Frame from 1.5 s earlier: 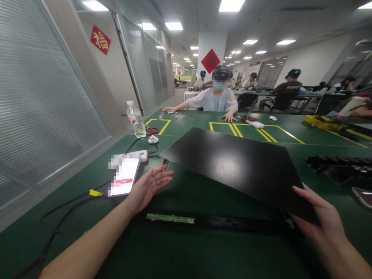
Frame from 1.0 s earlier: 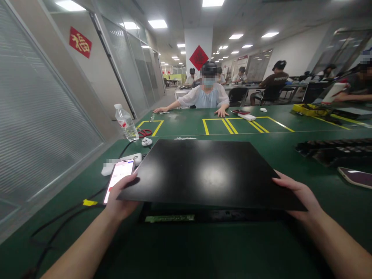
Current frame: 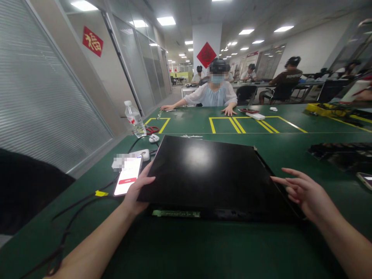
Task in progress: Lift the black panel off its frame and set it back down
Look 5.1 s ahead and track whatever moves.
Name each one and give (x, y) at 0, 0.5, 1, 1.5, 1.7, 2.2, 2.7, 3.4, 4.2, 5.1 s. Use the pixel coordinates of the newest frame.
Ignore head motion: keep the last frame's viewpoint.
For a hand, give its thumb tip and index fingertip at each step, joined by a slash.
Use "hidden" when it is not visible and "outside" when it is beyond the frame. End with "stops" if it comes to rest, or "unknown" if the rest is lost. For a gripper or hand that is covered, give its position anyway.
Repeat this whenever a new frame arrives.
left hand: (158, 176)/(159, 159) (162, 176)/(162, 161) (170, 179)/(169, 162) (170, 178)/(169, 161) (170, 179)/(169, 161) (170, 180)/(169, 163) (171, 180)/(170, 163) (172, 180)/(170, 167) (171, 180)/(172, 166) (172, 181)/(169, 163)
right hand: (283, 179)/(282, 170) (279, 179)/(282, 175) (276, 178)/(283, 179) (277, 180)/(280, 180) (276, 180)/(278, 180) (274, 182)/(273, 181) (272, 184)/(271, 183) (273, 183)/(271, 181) (271, 187)/(268, 184) (271, 186)/(270, 178)

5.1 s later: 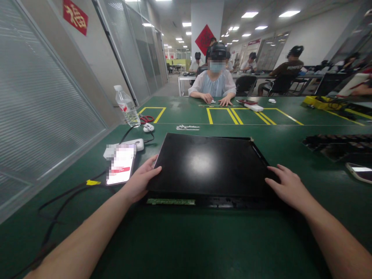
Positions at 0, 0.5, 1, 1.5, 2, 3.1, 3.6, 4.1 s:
left hand: (167, 170)/(165, 153) (166, 170)/(164, 154) (166, 170)/(163, 154) (167, 170)/(165, 155) (166, 170)/(164, 155) (166, 168)/(164, 161) stops
right hand: (265, 175)/(264, 168) (265, 176)/(265, 171) (276, 178)/(264, 171) (279, 180)/(266, 172) stops

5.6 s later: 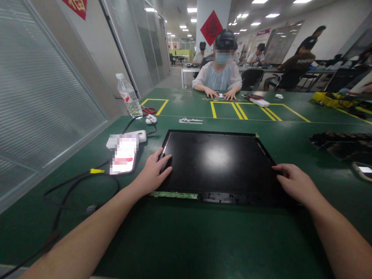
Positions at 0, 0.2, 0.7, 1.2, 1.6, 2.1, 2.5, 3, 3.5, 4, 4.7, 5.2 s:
left hand: (170, 167)/(171, 158) (170, 169)/(171, 159) (168, 168)/(170, 158) (169, 168)/(170, 158) (168, 167)/(168, 156) (169, 168)/(165, 154) (168, 169)/(165, 154) (169, 169)/(164, 157) (169, 169)/(165, 157) (169, 169)/(165, 157) (160, 164)/(160, 158) (158, 161)/(164, 155)
right hand: (279, 175)/(271, 169) (276, 173)/(271, 169) (268, 170)/(267, 161) (267, 171)/(265, 165) (268, 172)/(265, 164) (275, 171)/(270, 165) (272, 173)/(268, 167) (276, 174)/(268, 166) (281, 176)/(269, 166) (282, 175)/(270, 166) (277, 171)/(270, 163) (273, 171)/(269, 166)

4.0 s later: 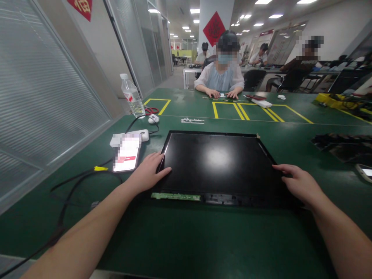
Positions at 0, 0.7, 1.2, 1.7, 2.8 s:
left hand: (171, 168)/(167, 157) (162, 163)/(162, 157) (160, 160)/(166, 154) (162, 158)/(163, 149) (166, 153)/(168, 148)
right hand: (284, 176)/(271, 167) (279, 172)/(272, 164) (275, 172)/(271, 167) stops

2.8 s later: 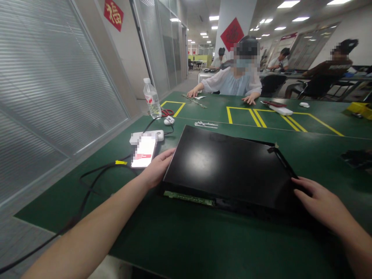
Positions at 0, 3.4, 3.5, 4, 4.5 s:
black flat panel: (228, 164) hidden hidden hidden (341, 168)
left hand: (181, 154)/(182, 149) (187, 175)/(194, 169) (188, 175)/(195, 169) (187, 176)/(194, 169) (184, 174)/(189, 165)

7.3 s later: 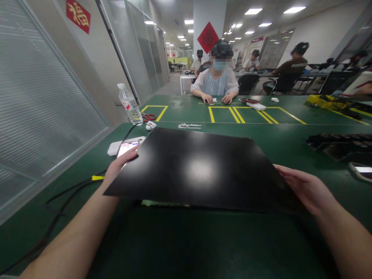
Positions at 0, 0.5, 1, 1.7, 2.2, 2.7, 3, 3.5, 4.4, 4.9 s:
black flat panel: (201, 167) (197, 160) (203, 164) (204, 161) (205, 162) (207, 164) stops
right hand: (277, 172)/(272, 164) (281, 168)/(272, 161) (279, 169)/(279, 166) (278, 168)/(277, 167) (277, 167)/(277, 168) (270, 169)/(271, 171) (268, 171)/(268, 172) (268, 174)/(267, 174) (265, 176)/(263, 175) (268, 174)/(265, 175)

